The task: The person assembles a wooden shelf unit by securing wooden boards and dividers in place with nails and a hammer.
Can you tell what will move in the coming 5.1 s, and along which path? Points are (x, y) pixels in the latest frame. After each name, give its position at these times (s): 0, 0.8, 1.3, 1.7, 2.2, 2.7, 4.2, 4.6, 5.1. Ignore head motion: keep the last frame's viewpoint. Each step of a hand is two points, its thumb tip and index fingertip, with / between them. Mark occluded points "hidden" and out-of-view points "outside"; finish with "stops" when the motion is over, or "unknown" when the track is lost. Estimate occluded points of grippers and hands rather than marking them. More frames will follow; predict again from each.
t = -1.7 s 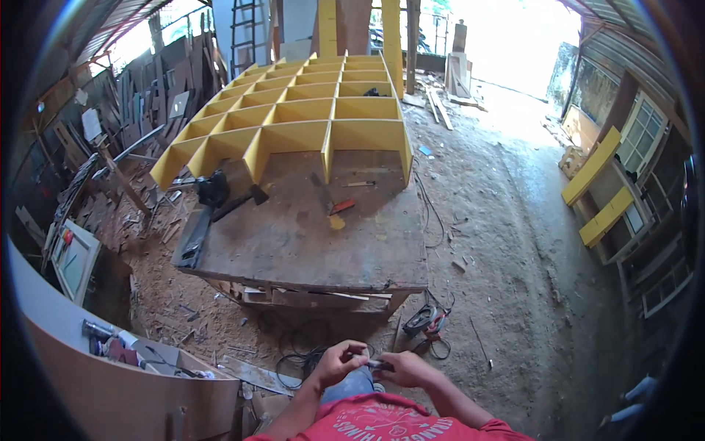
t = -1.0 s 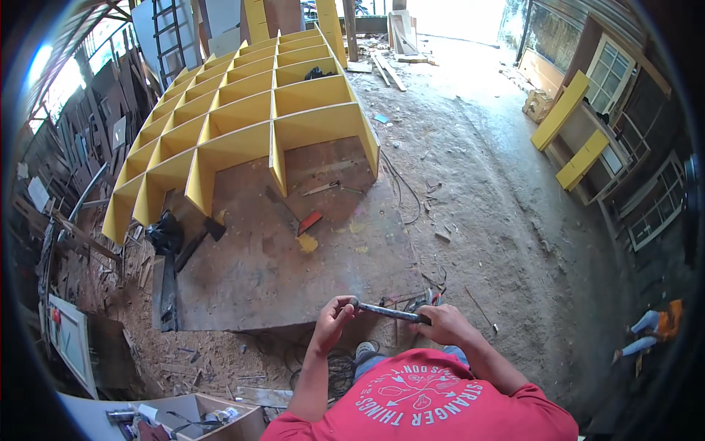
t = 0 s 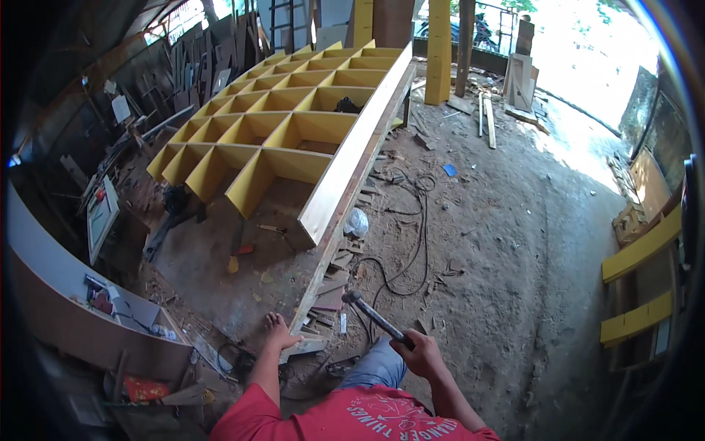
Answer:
metal hammer: (376, 316) (421, 175) (400, 121) (385, 102) (316, 95) (299, 110) (341, 83) stops
black plastic bag: (347, 106) (347, 106) (347, 106) (347, 106) (347, 106) (347, 106) (345, 149) (344, 132) (342, 125)
left hand: (302, 340)/(275, 313) (330, 165)/(315, 158) (336, 161)/(310, 168) (327, 131)/(312, 139) (305, 127)/(285, 128) (304, 126)/(285, 128) (344, 149)/(345, 153) (347, 129)/(346, 131) (339, 127)/(336, 126)
right hand: (392, 344)/(401, 340) (439, 186)/(442, 188) (418, 124)/(420, 126) (399, 108)/(398, 111) (333, 94)/(323, 90) (316, 109)/(305, 106) (351, 89)/(348, 89) stops

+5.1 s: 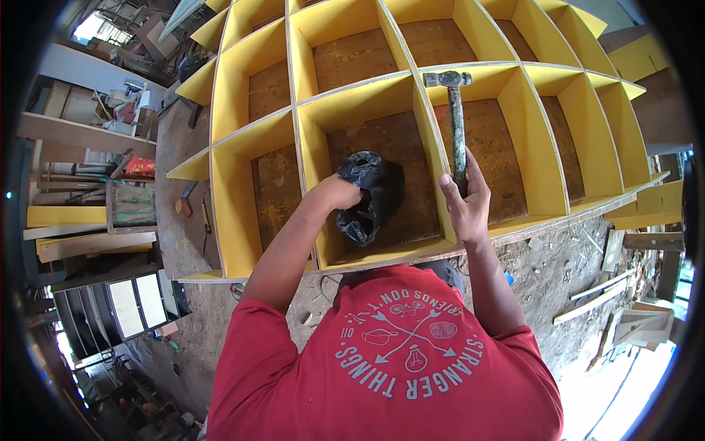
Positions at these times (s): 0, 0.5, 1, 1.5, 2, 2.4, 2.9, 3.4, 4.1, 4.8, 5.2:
metal hammer: (457, 125) (458, 125) (461, 126) (461, 124) (355, 116) (314, 103) (349, 103) (341, 104) (331, 100) (349, 94) (360, 83)
small nail: hidden hidden (358, 188) (329, 182) (298, 176) (261, 112) (301, 98) (303, 98) stops
left hand: (363, 192)/(376, 175) (361, 209)/(376, 197) (367, 201)/(367, 192) (355, 211)/(354, 201) (306, 180)/(307, 172) (268, 111)/(266, 109) (304, 99)/(305, 98) stops
right hand: (443, 175)/(457, 150) (444, 175)/(460, 149) (445, 176)/(460, 152) (449, 173)/(463, 149) (380, 144)/(376, 117) (342, 129)/(334, 106) (363, 134)/(370, 111) (355, 134)/(360, 112) (346, 130)/(348, 105) (360, 132)/(362, 101) (360, 128)/(368, 97)

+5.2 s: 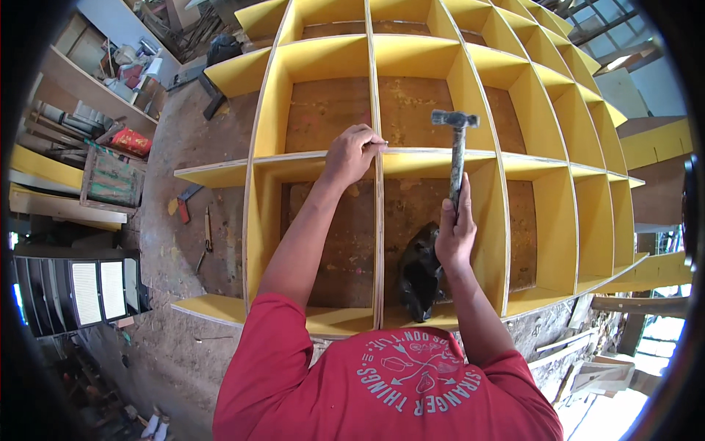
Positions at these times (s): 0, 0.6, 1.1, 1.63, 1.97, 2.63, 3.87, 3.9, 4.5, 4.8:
metal hammer: (457, 158) (415, 171) (428, 169) (489, 134) (437, 154) (402, 171) (526, 217) (533, 223) (567, 242) (578, 239)
black plastic bag: (421, 271) (421, 271) (421, 271) (421, 271) (421, 271) (421, 271) (421, 271) (421, 271) (420, 250) (425, 253)
left hand: (383, 146)/(378, 143) (380, 129)/(357, 136) (377, 131)/(353, 140) (367, 140)/(358, 144) (358, 164)/(358, 158) (361, 163)/(364, 153) (385, 196)/(384, 193) (397, 220)/(397, 217) (425, 260)/(427, 254) (435, 257)/(431, 252)
right hand: (445, 203)/(462, 175) (425, 205)/(433, 192) (434, 209)/(437, 202) (463, 189)/(462, 183) (440, 195)/(447, 188) (426, 210)/(434, 185) (509, 255)/(525, 234) (515, 261)/(530, 241) (550, 274)/(564, 257) (566, 270)/(580, 252)

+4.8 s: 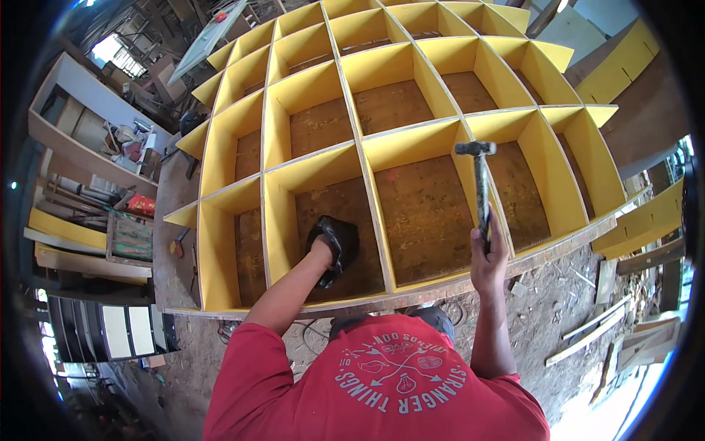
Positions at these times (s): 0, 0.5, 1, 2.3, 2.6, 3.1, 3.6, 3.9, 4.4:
metal hammer: (481, 190) (368, 133) (377, 142) (477, 121) (479, 127) (482, 123) (476, 119) (480, 122) (517, 122)
small nail: hidden hidden hidden hidden hidden hidden (406, 193) (432, 147) (447, 111)
left hand: (349, 249)/(347, 246) (325, 252)/(322, 250) (316, 245)/(317, 240) (402, 207)/(402, 204) (405, 205)/(406, 201) (409, 204)/(410, 201) (409, 196)/(411, 191) (441, 146)/(436, 141) (452, 113)/(448, 110)
right hand: (477, 230)/(492, 204) (394, 169)/(386, 138) (399, 168)/(390, 143) (496, 156)/(490, 129) (498, 158)/(494, 133) (495, 156)/(494, 133) (495, 151)/(488, 127) (504, 149)/(495, 125) (526, 153)/(529, 129)

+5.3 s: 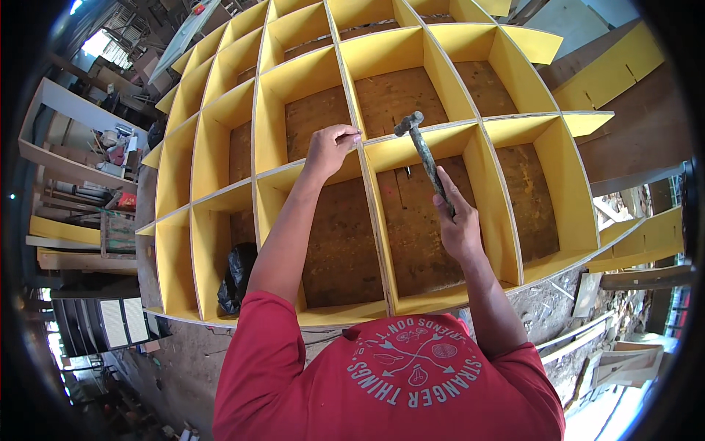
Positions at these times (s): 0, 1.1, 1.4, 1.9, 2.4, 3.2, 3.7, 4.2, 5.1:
metal hammer: (425, 158) (404, 144) (403, 147) (423, 133) (398, 152) (429, 146) (382, 157) (507, 172) (499, 130)
left hand: (356, 138)/(358, 132) (361, 137)/(362, 134) (363, 138)/(364, 135) (358, 140)/(360, 134) (355, 146)/(357, 137) (341, 130)/(341, 131) (349, 167)/(347, 167) (357, 165)/(361, 158) (451, 104)/(446, 105)
right hand: (438, 198)/(445, 167) (411, 187)/(418, 157) (409, 192)/(416, 160) (424, 181)/(438, 149) (411, 192)/(420, 162) (433, 186)/(444, 157) (410, 195)/(402, 166) (503, 218)/(517, 194) (517, 171)/(515, 141)

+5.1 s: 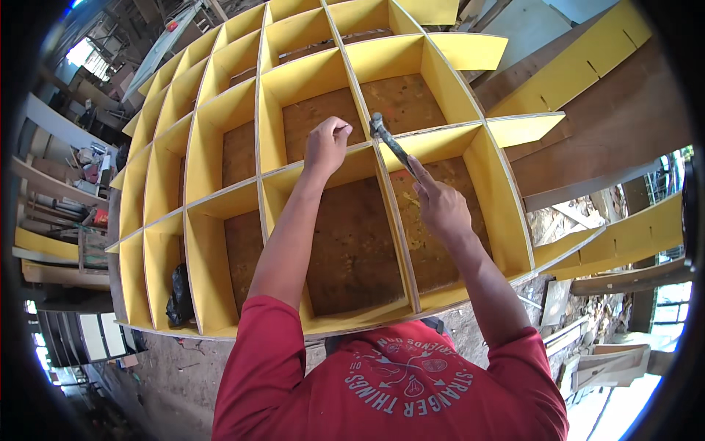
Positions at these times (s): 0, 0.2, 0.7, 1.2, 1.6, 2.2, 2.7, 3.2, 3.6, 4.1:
metal hammer: (395, 148) (402, 147) (439, 144) (429, 142) (426, 141) (416, 150) (423, 151) (448, 142) (462, 130) (481, 134)
small nail: hidden (354, 114) (373, 130) (378, 133) (379, 135) (379, 138) (384, 136) hidden hidden hidden
left hand: (349, 126)/(344, 127) (363, 114)/(359, 116) (379, 133)/(377, 133) (381, 135)/(381, 135) (384, 138)/(379, 137) (383, 142)/(378, 139) (388, 142)/(386, 134) (381, 143)/(379, 129) (363, 160)/(355, 153) (367, 157)/(356, 151)
right hand: (419, 190)/(414, 158) (426, 187)/(421, 153) (445, 187)/(454, 158) (439, 182)/(446, 152) (436, 180)/(443, 151) (426, 193)/(431, 163) (435, 190)/(440, 160) (441, 185)/(452, 157) (452, 177)/(464, 148) (458, 175)/(474, 157)

